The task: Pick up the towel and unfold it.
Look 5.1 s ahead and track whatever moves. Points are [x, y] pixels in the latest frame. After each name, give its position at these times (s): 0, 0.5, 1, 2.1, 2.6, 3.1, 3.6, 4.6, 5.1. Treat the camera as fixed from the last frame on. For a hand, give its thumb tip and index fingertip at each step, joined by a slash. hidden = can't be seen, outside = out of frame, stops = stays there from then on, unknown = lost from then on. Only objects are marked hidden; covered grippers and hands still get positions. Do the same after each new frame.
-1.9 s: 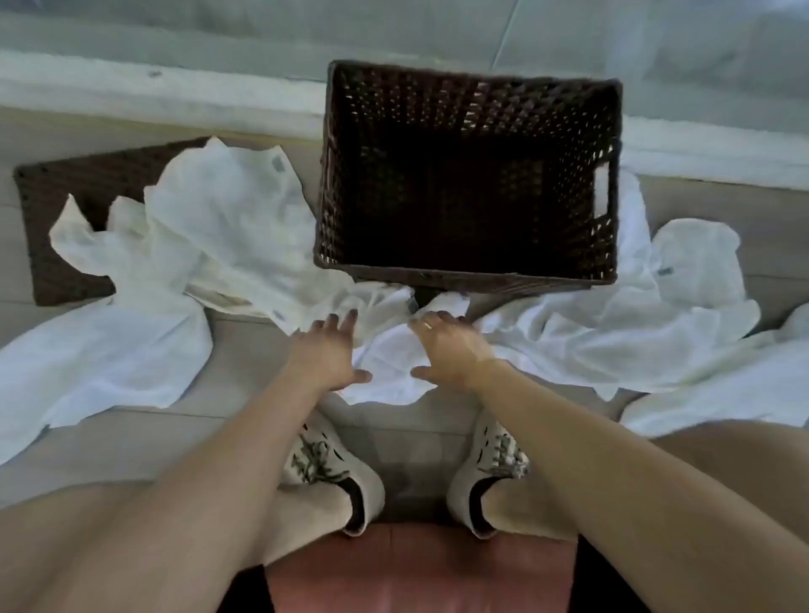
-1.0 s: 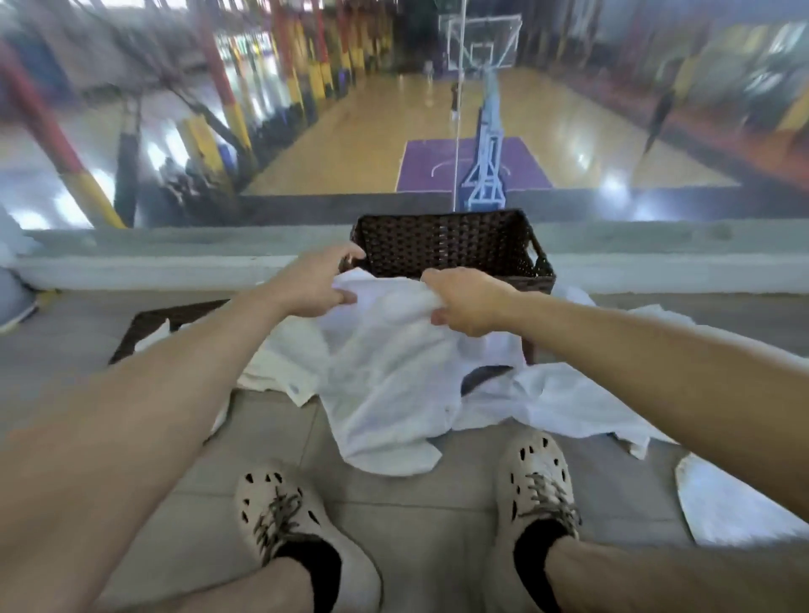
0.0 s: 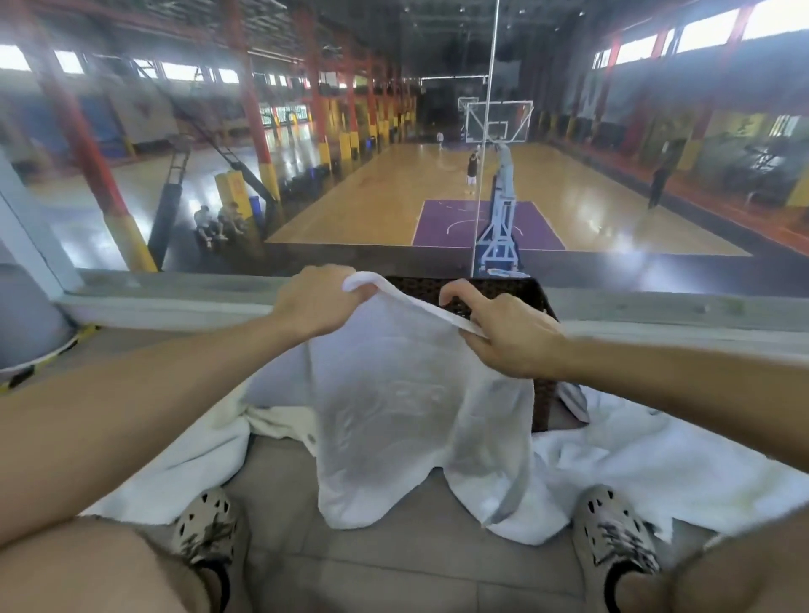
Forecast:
white towel: [411, 404] [394, 416] [422, 409] [387, 414] [379, 429] [399, 421] [430, 368] [416, 416] [404, 412]
left hand: [375, 283]/[353, 303] [361, 279]/[341, 288] [363, 315]/[378, 320] [377, 334]/[371, 315] [356, 333]/[311, 311] [308, 340]/[267, 321] [283, 268]/[273, 259] [269, 266]/[284, 256] [305, 243]/[316, 248]
right hand: [467, 330]/[449, 304] [432, 386]/[444, 372] [443, 260]/[468, 282] [445, 312]/[458, 317] [485, 376]/[496, 372] [492, 335]/[503, 318] [522, 238]/[548, 230] [547, 311]/[537, 294] [543, 338]/[544, 324]

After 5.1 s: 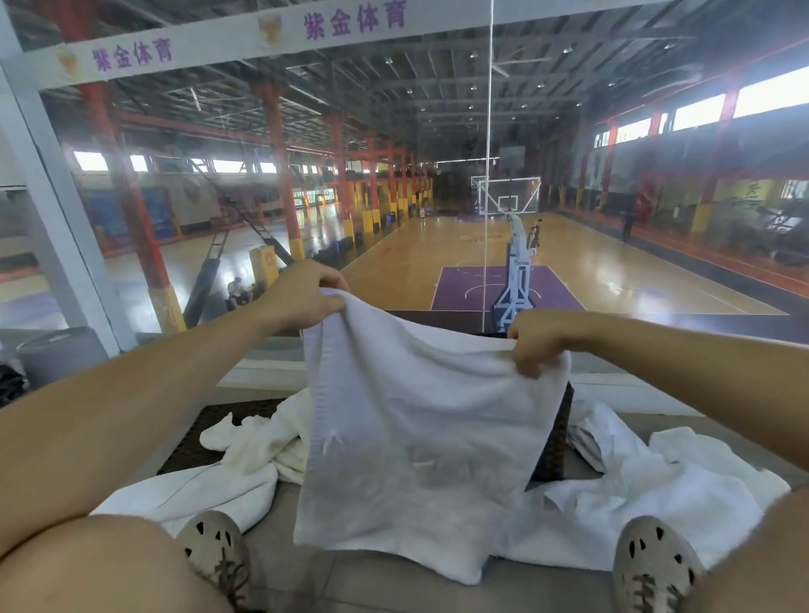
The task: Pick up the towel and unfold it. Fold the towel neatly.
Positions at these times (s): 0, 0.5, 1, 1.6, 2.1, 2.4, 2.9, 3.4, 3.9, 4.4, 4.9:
white towel: [417, 436] [423, 444] [389, 455] [454, 413] [395, 427] [356, 405] [419, 407] [420, 565] [427, 570] [353, 546] [348, 554]
left hand: [340, 299]/[348, 303] [302, 327]/[321, 321] [356, 297]/[360, 279] [408, 341]/[399, 344] [382, 326]/[378, 296] [371, 329]/[353, 278] [333, 469]/[318, 473] [347, 491]/[338, 478] [417, 564]/[411, 527] [313, 468]/[332, 508] [305, 544]/[305, 516]
right hand: [534, 374]/[534, 362] [535, 324]/[520, 332] [426, 388]/[439, 394] [475, 305]/[461, 307] [409, 312]/[441, 286] [364, 304]/[387, 303] [460, 292]/[468, 283] [531, 535]/[550, 553] [522, 547]/[544, 561] [341, 477]/[351, 490] [373, 560]/[401, 576]

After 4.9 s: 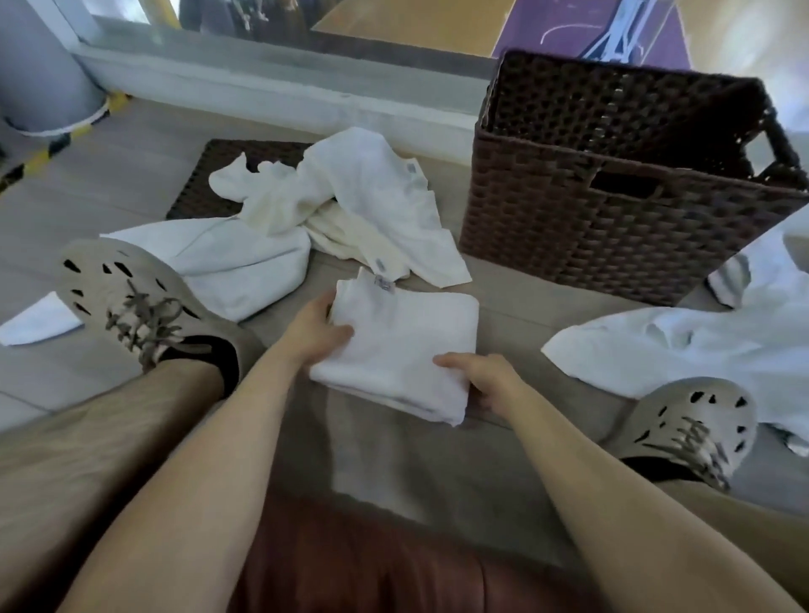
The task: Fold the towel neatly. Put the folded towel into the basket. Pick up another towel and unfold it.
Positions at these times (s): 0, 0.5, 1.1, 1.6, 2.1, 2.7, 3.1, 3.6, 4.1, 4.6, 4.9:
white towel: [398, 348] [403, 352] [459, 260] [590, 155] [624, 16] [529, 209] [513, 233] [514, 228] [525, 212] [537, 195] [537, 195]
cream towel: [291, 209] [291, 209] [291, 209] [291, 209] [291, 209] [291, 209] [291, 209] [291, 209] [291, 209] [291, 209] [316, 183]
left hand: [348, 330]/[347, 299] [369, 305]/[352, 265] [457, 222]/[447, 196] [571, 33]/[559, 47] [607, 15]/outside [507, 196]/[502, 132] [495, 217]/[504, 175] [502, 211]/[515, 173] [391, 117]/[383, 97] [348, 263]/[342, 236] [366, 267]/[374, 238]
right hand: [429, 361]/[455, 375] [428, 368]/[449, 383] [600, 245]/[558, 286] [765, 85]/[717, 100] outside [577, 200]/[571, 201] [547, 216]/[576, 172] [547, 218]/[551, 180] [454, 73]/[453, 84] [436, 288]/[423, 277] [443, 289]/[437, 282]

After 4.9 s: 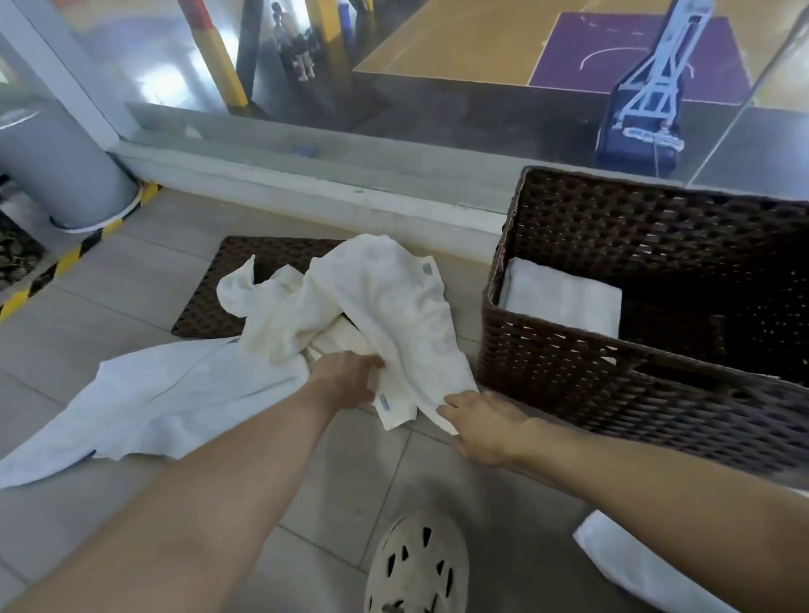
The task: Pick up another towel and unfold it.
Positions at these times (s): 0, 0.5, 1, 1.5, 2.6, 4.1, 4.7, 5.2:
cream towel: [310, 331] [337, 338] [457, 210] [806, 275] [794, 531] outside outside [733, 586]
left hand: [372, 392]/[384, 354] [390, 348]/[371, 354] outside unknown
right hand: [457, 435]/[451, 419] [468, 435]/[465, 398] [484, 338]/[528, 254] outside outside outside outside outside

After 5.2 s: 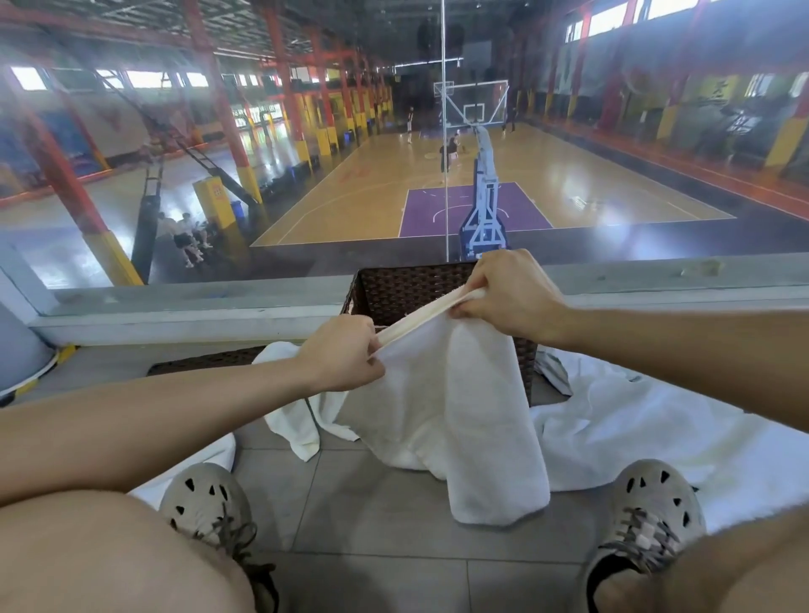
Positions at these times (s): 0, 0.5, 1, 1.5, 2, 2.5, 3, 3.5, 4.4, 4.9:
cream towel: [455, 404] [410, 382] [432, 392] [453, 382] [413, 382] [416, 385] [433, 386] [396, 387] [424, 375] [409, 377]
left hand: [371, 364]/[360, 371] [354, 293]/[340, 309] [345, 336]/[340, 332] [352, 352]/[337, 360] [322, 300]/[313, 288] [341, 294]/[367, 306] [433, 346]/[404, 326] [374, 291]/[390, 294] [407, 342]/[398, 324] [382, 296]/[384, 291]
right hand: [454, 308]/[461, 302] [499, 336]/[513, 333] [507, 301]/[520, 303] [510, 290]/[523, 290] [498, 324]/[505, 312] [513, 350]/[514, 358] [467, 321]/[454, 341] [463, 386]/[482, 323] [469, 301]/[449, 306] [430, 287]/[468, 284]

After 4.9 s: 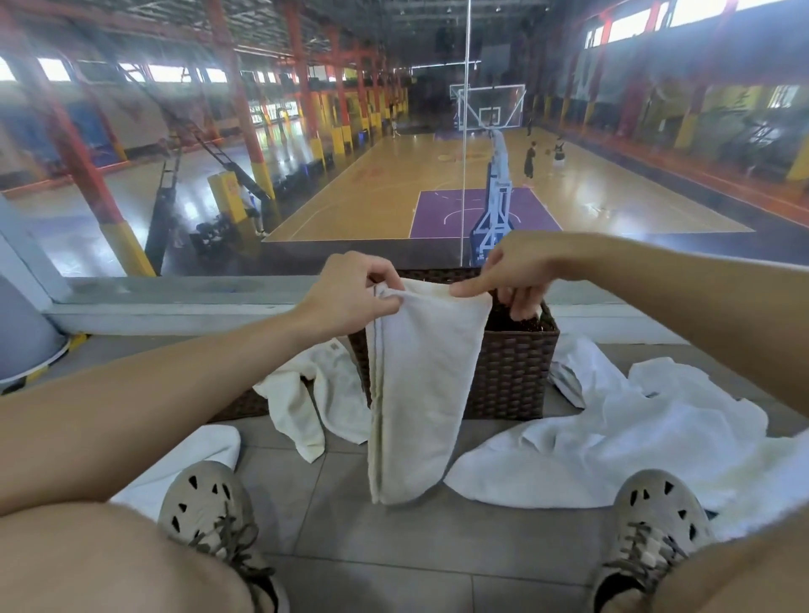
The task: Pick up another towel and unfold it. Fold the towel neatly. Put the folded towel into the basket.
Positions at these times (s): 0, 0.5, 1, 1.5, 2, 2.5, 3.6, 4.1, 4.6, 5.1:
cream towel: [423, 386] [372, 369] [380, 380] [399, 527] [353, 509] [340, 519] [392, 319] [423, 302] [411, 351] [418, 336]
left hand: [399, 301]/[401, 296] [335, 356]/[321, 287] [329, 445]/[325, 429] [358, 512]/[355, 486] [326, 451]/[340, 490] [319, 490]/[301, 473] [363, 295]/[364, 289] [397, 315]/[403, 298] [391, 366]/[400, 328] [443, 312]/[434, 304]
right hand: [450, 293]/[488, 292] [361, 288]/[371, 287] [426, 289]/[445, 306] [467, 505]/[495, 520] [363, 467]/[376, 479] [351, 525]/[379, 536] [410, 309]/[412, 310] [441, 303]/[444, 307] [426, 358]/[421, 329] [461, 296]/[461, 291]

